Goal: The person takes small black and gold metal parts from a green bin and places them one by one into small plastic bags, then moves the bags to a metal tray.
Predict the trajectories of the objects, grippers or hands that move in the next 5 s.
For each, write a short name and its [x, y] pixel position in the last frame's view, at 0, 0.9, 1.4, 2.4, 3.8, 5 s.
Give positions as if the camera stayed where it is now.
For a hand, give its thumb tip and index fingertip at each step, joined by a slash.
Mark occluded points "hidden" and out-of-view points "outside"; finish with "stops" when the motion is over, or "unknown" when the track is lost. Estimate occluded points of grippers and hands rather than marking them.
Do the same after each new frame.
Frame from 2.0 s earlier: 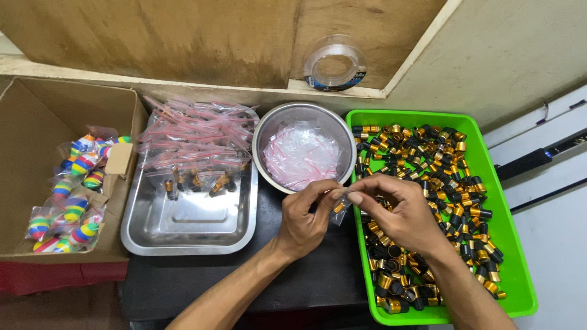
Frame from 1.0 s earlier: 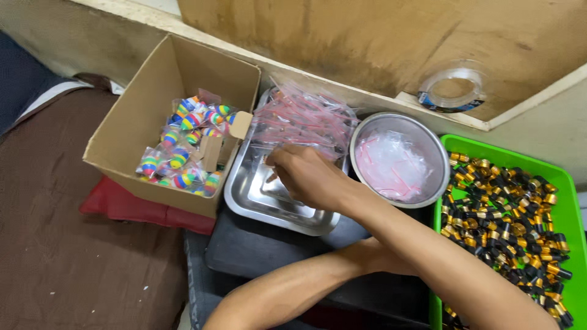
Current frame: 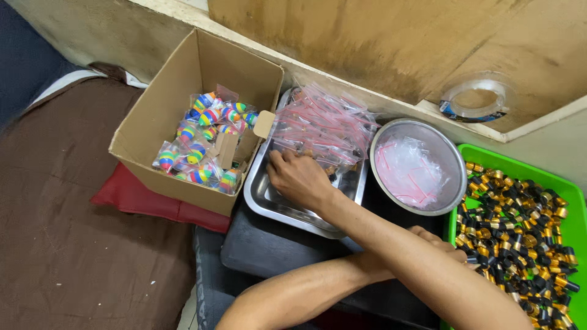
small clear zip bag: hidden hidden hidden [473, 207] [499, 227] [482, 230]
left hand: [463, 273]/[444, 269] [468, 269]/[443, 265] [462, 270]/[442, 266] [482, 257]/[468, 246] [489, 232]/[492, 225] [488, 244]/[495, 215]
right hand: [279, 173]/[280, 176] [403, 173]/[406, 162] [378, 166]/[388, 163] [493, 207]/[483, 198] [525, 241]/[517, 229] [586, 247]/[573, 232]

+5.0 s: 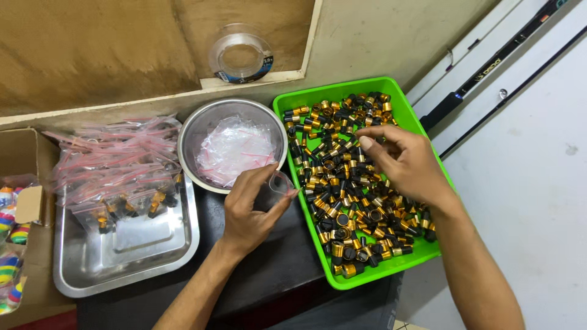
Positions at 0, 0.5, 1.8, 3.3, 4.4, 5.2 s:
small clear zip bag: [280, 185] [283, 184] [268, 183] [275, 185] [271, 188] [272, 182]
black and gold metal cap: hidden hidden hidden [306, 171] [264, 196] [266, 192]
left hand: [295, 193]/[279, 167] [300, 198]/[282, 167] [287, 191]/[269, 165] [295, 196]/[279, 165] [270, 181]/[269, 170] [267, 178]/[270, 176]
right hand: [364, 148]/[356, 139] [378, 176]/[373, 170] [328, 161]/[322, 159] [308, 183]/[303, 164] [285, 177]/[276, 172] [287, 180]/[284, 162]

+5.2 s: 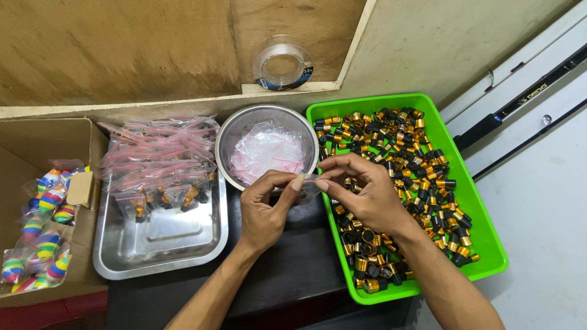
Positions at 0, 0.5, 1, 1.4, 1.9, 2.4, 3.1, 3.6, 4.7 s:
small clear zip bag: [305, 189] [306, 193] [307, 195] [307, 197] [303, 195] [302, 202] [196, 216] [135, 213] [150, 209]
black and gold metal cap: [299, 197] [302, 201] hidden hidden hidden [299, 215] [206, 220] [139, 219] [152, 215]
left hand: [302, 184]/[304, 182] [306, 187]/[308, 186] [309, 187]/[311, 188] [307, 188]/[312, 189] [301, 185]/[304, 189] [291, 187]/[295, 187] [164, 269]/[164, 256] [140, 264]/[136, 260] [251, 268]/[240, 248]
right hand: [320, 188]/[319, 170] [317, 189]/[312, 186] [314, 188]/[309, 187] [314, 190]/[308, 190] [316, 189]/[311, 189] [317, 190]/[319, 194] [184, 207]/[180, 207] [136, 208]/[126, 198] [290, 169]/[281, 154]

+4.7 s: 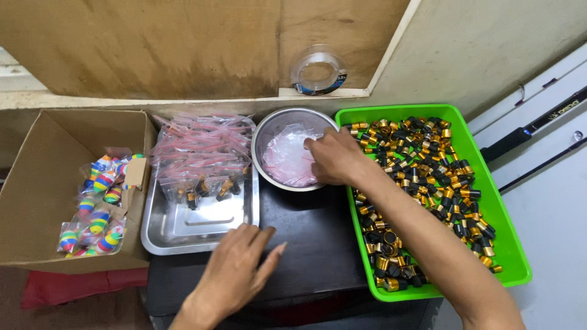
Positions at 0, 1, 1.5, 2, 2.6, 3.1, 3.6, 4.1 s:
small clear zip bag: hidden [361, 162] [371, 173] [361, 178] [361, 186] [368, 190] [377, 193] [369, 188]
left hand: [283, 252]/[274, 233] [367, 170]/[363, 167] [362, 180]/[360, 170] [372, 196]/[366, 155] [370, 199]/[372, 175] [379, 209]/[377, 175] [385, 215]/[380, 182] [382, 206]/[374, 173]
right hand: [320, 166]/[312, 152] [374, 158]/[372, 157] [391, 155]/[379, 165] [376, 176]/[375, 178] [369, 194]/[357, 184] [445, 177]/[438, 173] [436, 195]/[437, 185] [396, 194]/[398, 173]

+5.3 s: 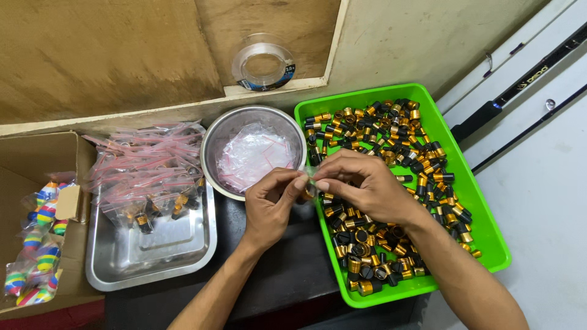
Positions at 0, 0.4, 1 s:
right hand: [322, 187]/[312, 183] [324, 185]/[321, 165] [321, 189]/[318, 178]

